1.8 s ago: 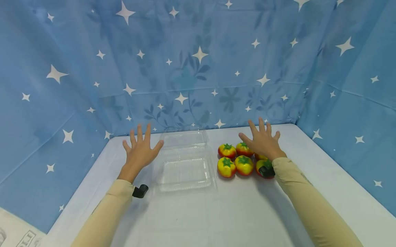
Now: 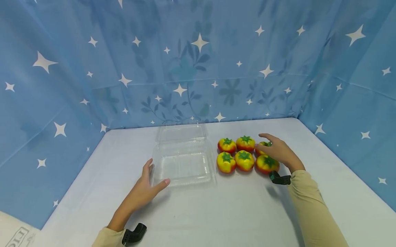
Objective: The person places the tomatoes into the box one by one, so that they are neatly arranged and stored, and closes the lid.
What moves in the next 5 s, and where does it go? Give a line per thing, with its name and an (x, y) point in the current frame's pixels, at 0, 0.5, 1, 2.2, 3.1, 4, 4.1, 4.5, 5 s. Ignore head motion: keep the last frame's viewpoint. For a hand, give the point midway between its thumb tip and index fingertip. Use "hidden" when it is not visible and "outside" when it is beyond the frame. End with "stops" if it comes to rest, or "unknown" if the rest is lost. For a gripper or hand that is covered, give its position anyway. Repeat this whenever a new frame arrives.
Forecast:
red and yellow tomato: (263, 148) (263, 148) (268, 145) (240, 135) (216, 140) (170, 153) (170, 153) (166, 157) (167, 155)
right hand: (261, 142) (263, 146) (270, 140) (242, 128) (216, 135) (169, 148) (168, 149) (165, 153) (169, 151)

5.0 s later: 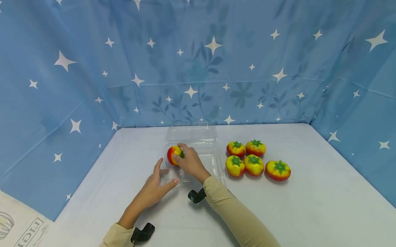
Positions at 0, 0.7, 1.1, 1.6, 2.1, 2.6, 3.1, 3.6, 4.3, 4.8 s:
red and yellow tomato: (278, 170) (278, 170) (278, 170) (278, 170) (278, 170) (278, 170) (278, 170) (275, 170) (279, 164) (274, 150)
right hand: (178, 152) (189, 147) (226, 140) (256, 137) (270, 132) (283, 139) (276, 151) (269, 171) (275, 162) (271, 147)

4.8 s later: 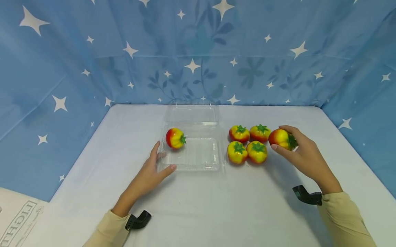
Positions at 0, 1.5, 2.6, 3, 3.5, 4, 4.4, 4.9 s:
red and yellow tomato: (282, 141) (184, 141) (171, 155) stops
right hand: (279, 137) (181, 140) (170, 153) (171, 154) (172, 154) (174, 152) (183, 140) (213, 121)

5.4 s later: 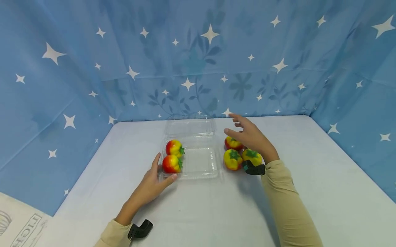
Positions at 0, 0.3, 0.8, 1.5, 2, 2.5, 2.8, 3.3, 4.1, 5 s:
red and yellow tomato: (252, 142) (252, 142) (252, 142) (252, 142) (254, 140) (255, 141) (258, 140) (256, 135) (247, 129) (227, 132)
right hand: (230, 122) (240, 124) (251, 129) (251, 136) (254, 139) (257, 138) (259, 136) (257, 131) (248, 124) (229, 127)

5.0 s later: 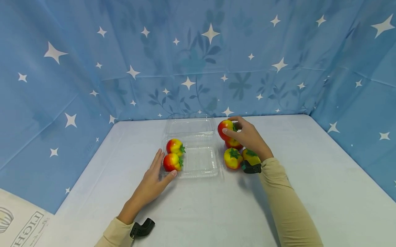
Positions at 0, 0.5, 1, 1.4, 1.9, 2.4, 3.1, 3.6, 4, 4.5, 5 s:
red and yellow tomato: (227, 130) (209, 137) (198, 143) (194, 145) stops
right hand: (229, 126) (210, 133) (199, 139) (195, 142) (192, 145) (193, 143) (194, 142) (197, 138) (202, 133) (209, 131) (215, 130)

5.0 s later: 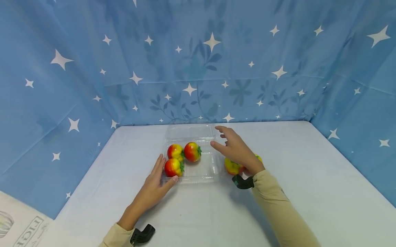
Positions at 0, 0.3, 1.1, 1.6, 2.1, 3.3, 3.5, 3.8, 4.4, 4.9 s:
red and yellow tomato: (254, 163) (254, 163) (254, 163) (254, 163) (253, 163) (260, 151) (259, 146) (259, 144) (247, 139) (230, 144)
right hand: (216, 135) (224, 142) (243, 151) (248, 156) (250, 161) (258, 147) (257, 144) (256, 142) (246, 136) (228, 143)

